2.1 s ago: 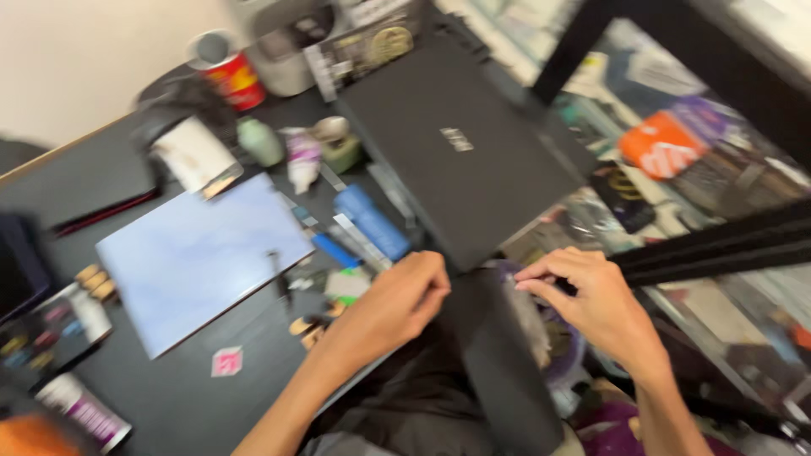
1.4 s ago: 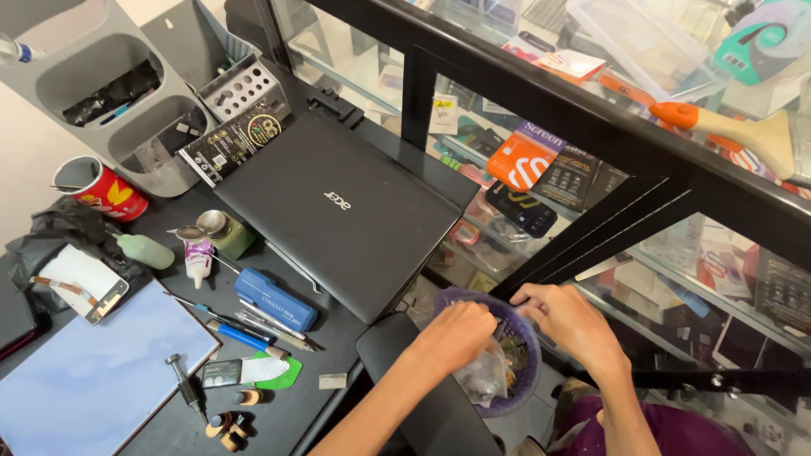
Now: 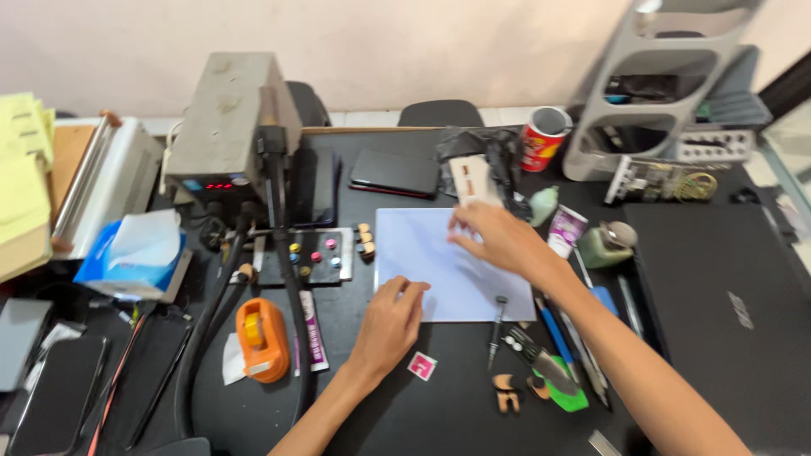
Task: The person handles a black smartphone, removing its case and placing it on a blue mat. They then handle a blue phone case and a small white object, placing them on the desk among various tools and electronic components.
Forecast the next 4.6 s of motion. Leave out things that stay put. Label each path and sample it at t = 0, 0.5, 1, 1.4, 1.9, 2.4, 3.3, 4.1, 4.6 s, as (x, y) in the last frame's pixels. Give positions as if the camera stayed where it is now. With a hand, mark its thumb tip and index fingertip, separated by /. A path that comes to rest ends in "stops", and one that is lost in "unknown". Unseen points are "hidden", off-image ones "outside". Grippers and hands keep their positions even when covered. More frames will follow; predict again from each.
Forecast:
blue smartphone with black screen: (314, 187) (314, 187) (314, 187) (314, 186) (340, 172) (407, 236) (318, 309) (319, 325) (307, 333)
black phone with dark red cover: (395, 172) (370, 176) (369, 176) (377, 172) stops
small black and tan clamp: (537, 386) hidden hidden hidden hidden hidden hidden (521, 378) (364, 284)
left hand: (419, 299)/(426, 286) (421, 331)/(431, 295) (426, 329)/(428, 297) (428, 331)/(430, 304) (420, 333)/(424, 300) (399, 277)/(392, 256) (342, 309)/(344, 271) (350, 332)/(350, 283) (332, 340)/(352, 287)
right hand: (450, 241)/(455, 230) (378, 195)/(374, 151) (344, 169)/(370, 127) (304, 195)/(336, 154) (352, 169)/(356, 168) (428, 225)/(432, 217) (387, 262)/(383, 230) (523, 390)/(521, 363) (381, 294)/(372, 278)

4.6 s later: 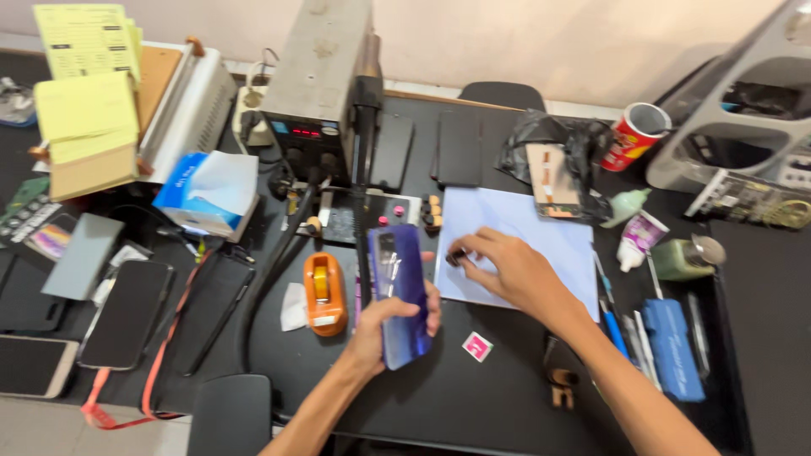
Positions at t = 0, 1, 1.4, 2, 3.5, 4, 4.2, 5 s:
blue smartphone with black screen: (399, 295) (400, 295) (400, 291) (408, 297) (394, 286) (391, 286) (391, 286) (350, 273)
small black and tan clamp: (456, 256) (432, 236) (431, 230) stops
small black and tan clamp: (561, 377) (561, 377) (559, 372) (556, 364) (430, 242) stops
small black and tan clamp: (563, 396) (563, 396) (563, 396) (563, 396) (563, 396) (572, 399) (576, 401) (400, 281)
left hand: (412, 307)/(429, 258) (415, 309)/(424, 255) (417, 309)/(423, 254) (426, 320)/(440, 258) (415, 305)/(417, 247) (414, 304)/(418, 245) (412, 303)/(416, 246) (368, 285)/(373, 228)
right hand: (460, 269)/(453, 252) (430, 251)/(429, 186) (425, 241)/(439, 187) (549, 364)/(551, 343) (429, 253)/(428, 234) (546, 399)/(544, 368) (562, 421)/(562, 385) (413, 279)/(413, 269)

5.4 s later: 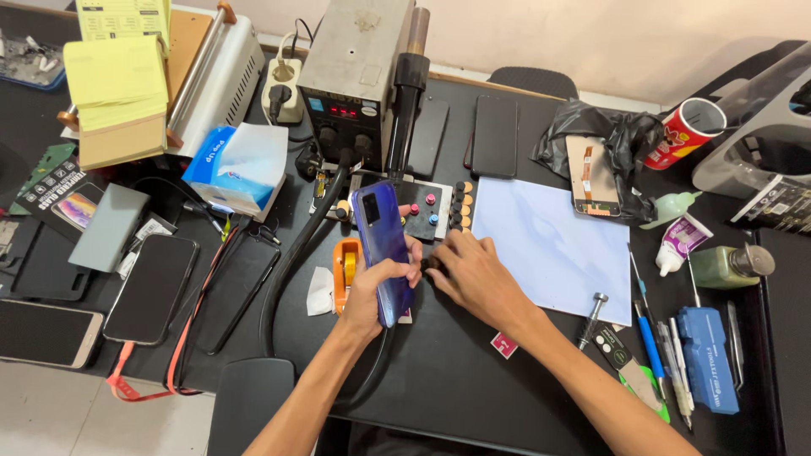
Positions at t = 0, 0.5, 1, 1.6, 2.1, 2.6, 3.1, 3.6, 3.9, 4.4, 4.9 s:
blue smartphone with black screen: (383, 252) (384, 253) (396, 250) (467, 286) (543, 252) (555, 236) (553, 240) (534, 255) stops
small black and tan clamp: (433, 263) (462, 247) (471, 237) stops
thin metal pick with blue grip: (639, 279) (639, 279) (639, 279) (639, 279) (678, 251) (750, 257) (699, 271) (685, 292) (713, 307) (700, 311) (681, 312)
left hand: (404, 265)/(405, 209) (403, 264)/(405, 209) (419, 270)/(423, 209) (488, 312)/(498, 256) (548, 277)/(529, 229) (565, 264)/(541, 208) (565, 264)/(545, 218) (661, 334)/(659, 347) (658, 347)/(661, 376) (652, 348)/(634, 349) (638, 345)/(627, 359)
right hand: (431, 277)/(434, 256) (459, 256)/(461, 237) (462, 251)/(467, 232) (656, 278)/(660, 270) (668, 271)/(669, 250) (751, 258)/(731, 249) (711, 266)/(690, 258) (679, 303)/(663, 300) (724, 302)/(706, 298) (743, 291)/(727, 291) (728, 287)/(709, 282)

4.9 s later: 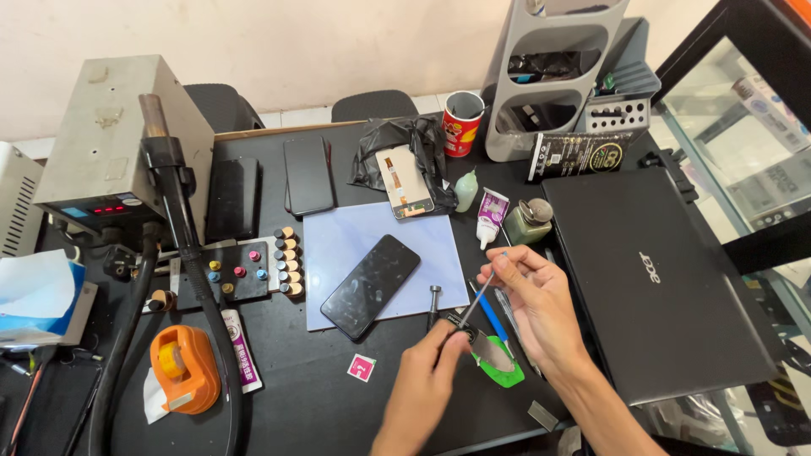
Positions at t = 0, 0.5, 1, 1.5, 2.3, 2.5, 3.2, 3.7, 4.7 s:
thin metal pick with blue grip: (479, 295) (565, 69) (476, 77) hidden hidden hidden hidden hidden hidden
curved metal tweezers: (558, 281) (558, 281) (558, 281) (553, 274) (545, 262) (566, 220) (472, 98) hidden hidden
slim metal hand tools: (510, 316) (510, 316) (510, 316) (510, 316) (510, 316) (510, 316) (510, 316) (510, 316) (481, 301)
left hand: (462, 336)/(463, 351) (408, 322)/(395, 302) (414, 327)/(409, 311) (437, 319)/(436, 311) (455, 312)/(454, 304) (449, 270)/(446, 265) (447, 272)/(445, 266) (453, 278)/(450, 272) (470, 296)/(476, 264)
right hand: (502, 262)/(493, 261) (578, 60)/(581, 59) (476, 65)/(488, 57) (535, 234)/(537, 230) (552, 286)/(567, 279) (568, 251)/(578, 250) (467, 103)/(481, 98) (498, 224)/(503, 222) (484, 291)/(476, 287)

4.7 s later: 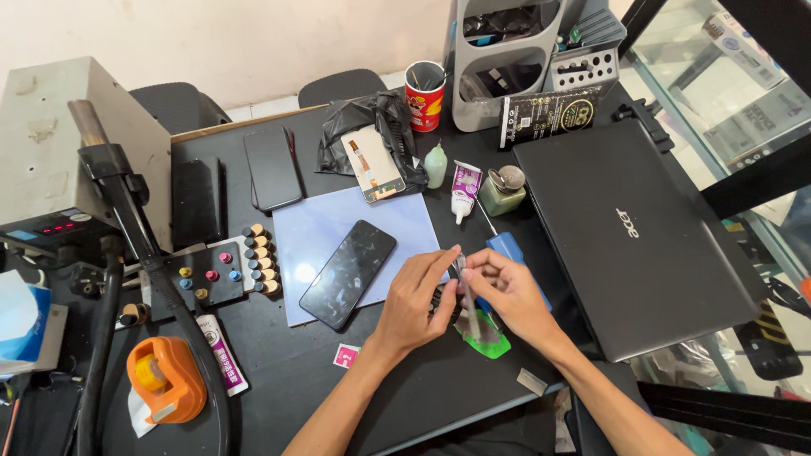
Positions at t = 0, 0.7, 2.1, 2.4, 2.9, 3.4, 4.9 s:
slim metal hand tools: (465, 285) (508, 245) (451, 54) (439, 79) (411, 66) stops
white-handled craft knife: (506, 296) (506, 296) (506, 296) (506, 296) (506, 296) (489, 289) (443, 71)
left hand: (452, 282)/(454, 249) (433, 268)/(426, 230) (443, 267)/(436, 230) (441, 264)/(435, 228) (442, 274)/(447, 253) (445, 279)/(463, 247) (440, 269)/(433, 256)
right hand: (467, 274)/(459, 272) (491, 270)/(472, 248) (450, 44)/(469, 18) (436, 73)/(445, 71) (485, 261)/(487, 254) (485, 294)/(489, 269) (444, 62)/(452, 51)

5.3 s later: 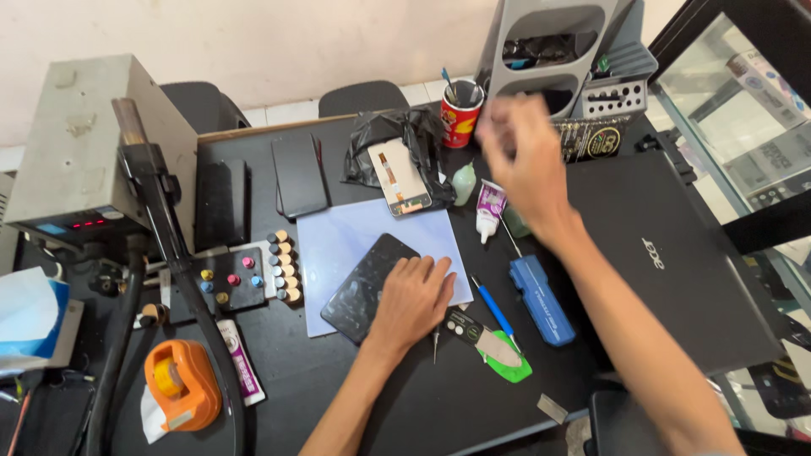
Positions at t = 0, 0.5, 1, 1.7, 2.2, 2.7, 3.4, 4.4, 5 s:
blue precision screwdriver: (495, 312) (492, 302) (488, 293) (478, 316) (492, 119) (465, 94) (481, 53) (462, 90) (469, 93)
black and silver screwdriver: hidden (451, 324) (451, 324) (459, 293) (499, 73) (461, 68) (459, 69) hidden hidden
left hand: (453, 278)/(445, 270) (454, 285)/(450, 276) (451, 269)/(451, 267) (446, 269)/(453, 259) (435, 259)/(446, 255) (443, 261)/(452, 259) (445, 261)/(454, 261) (448, 260)/(457, 260) (462, 281)/(462, 270)
right hand: (484, 131)/(491, 117) (465, 292)/(466, 283) (484, 305)/(485, 273) (460, 301)/(463, 298) (503, 81)/(504, 69) (462, 69)/(474, 61) (487, 42)/(498, 4) (467, 95)/(469, 86) (467, 214)/(469, 203)

